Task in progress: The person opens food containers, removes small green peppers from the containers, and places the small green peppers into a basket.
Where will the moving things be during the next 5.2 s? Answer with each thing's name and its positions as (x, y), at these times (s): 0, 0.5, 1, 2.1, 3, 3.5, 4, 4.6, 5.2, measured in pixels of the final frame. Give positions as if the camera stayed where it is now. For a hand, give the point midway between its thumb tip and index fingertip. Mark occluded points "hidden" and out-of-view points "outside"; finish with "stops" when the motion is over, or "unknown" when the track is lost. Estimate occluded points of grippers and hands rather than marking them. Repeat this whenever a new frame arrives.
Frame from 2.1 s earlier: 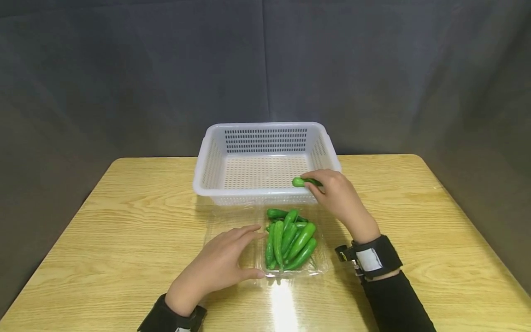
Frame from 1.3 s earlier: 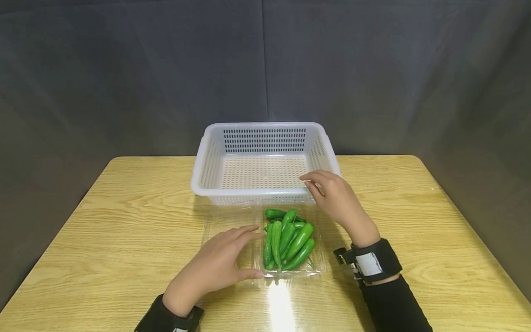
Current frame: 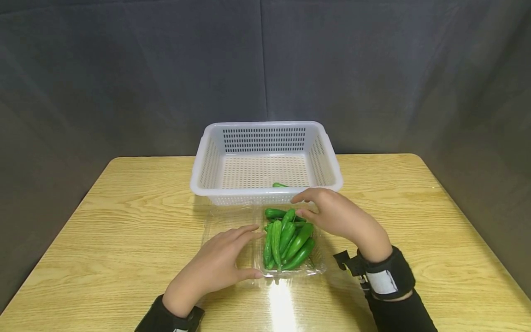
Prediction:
long dark green pepper: (287, 238) (287, 238) (287, 238) (286, 238) (289, 240) (295, 236) (299, 228) (305, 212) (301, 198)
right hand: (295, 206) (285, 215) (285, 222) (290, 229) (293, 233) (300, 228) (308, 216) (314, 200) (307, 190)

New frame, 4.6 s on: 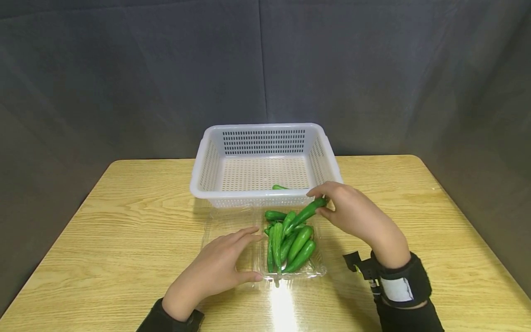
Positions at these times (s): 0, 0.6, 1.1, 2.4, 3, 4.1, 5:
long dark green pepper: (304, 214) (301, 199) (299, 190) (305, 183) (321, 185) (325, 185) (325, 185)
right hand: (314, 201) (307, 192) (307, 185) (311, 181) (312, 182) (306, 182) (298, 199)

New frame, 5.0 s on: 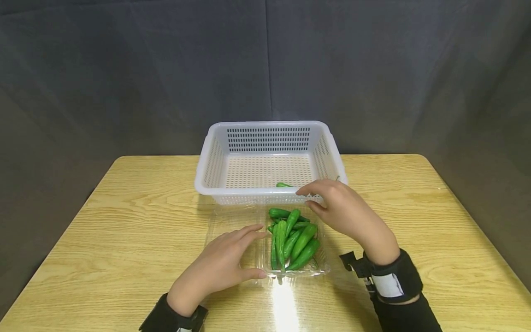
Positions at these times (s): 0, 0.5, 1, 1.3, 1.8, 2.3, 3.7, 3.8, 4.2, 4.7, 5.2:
pair of slender green peppers: (278, 243) (278, 243) (278, 243) (278, 243) (278, 243) (278, 243) (275, 255) (275, 255) (276, 253) stops
right hand: (302, 197) (296, 217) (290, 226) (287, 229) (284, 236) (283, 240) (277, 242) (277, 242) (277, 240) (278, 240) (282, 239)

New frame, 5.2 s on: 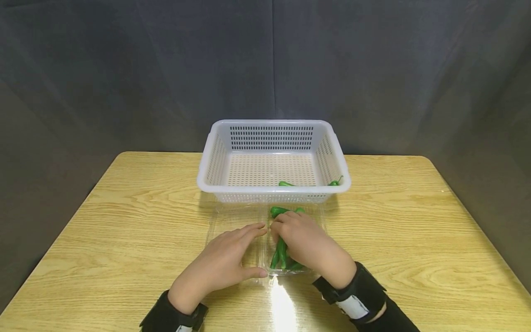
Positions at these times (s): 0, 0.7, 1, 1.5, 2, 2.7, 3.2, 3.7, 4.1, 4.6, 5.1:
pair of slender green peppers: (280, 251) (281, 248) (279, 242) (275, 232) (274, 224) (282, 213) (290, 204) (299, 197) (306, 191) (312, 185) (315, 184)
right hand: (283, 238) (285, 241) (285, 238) (281, 229) (280, 225) (286, 212) (294, 204) (301, 197) (309, 190) (315, 184) (318, 182)

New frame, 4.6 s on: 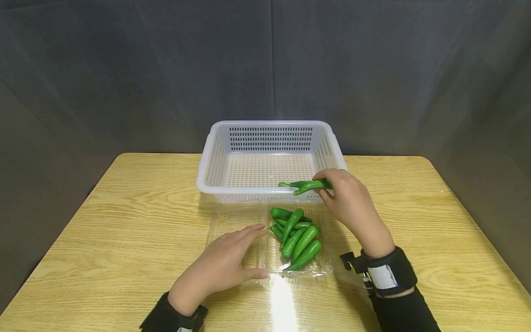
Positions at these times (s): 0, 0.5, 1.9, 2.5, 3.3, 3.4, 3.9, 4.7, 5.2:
pair of slender green peppers: (311, 185) (314, 185) (320, 184) (323, 183) (312, 176) (310, 177) (310, 183) stops
right hand: (315, 185) (318, 183) (323, 174) (325, 175) (321, 172) (322, 173) (321, 171) (311, 184) (307, 193)

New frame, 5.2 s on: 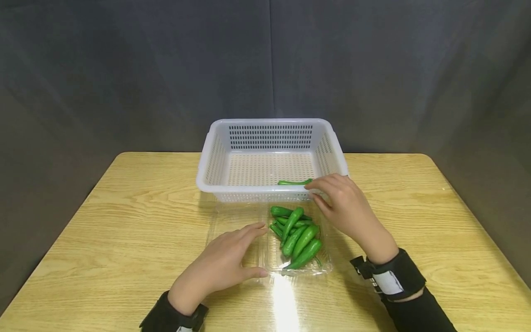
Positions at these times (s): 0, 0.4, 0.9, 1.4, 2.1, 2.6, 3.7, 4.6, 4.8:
right hand: (307, 191) (303, 200) (300, 213) (302, 228) (303, 234) (306, 231) stops

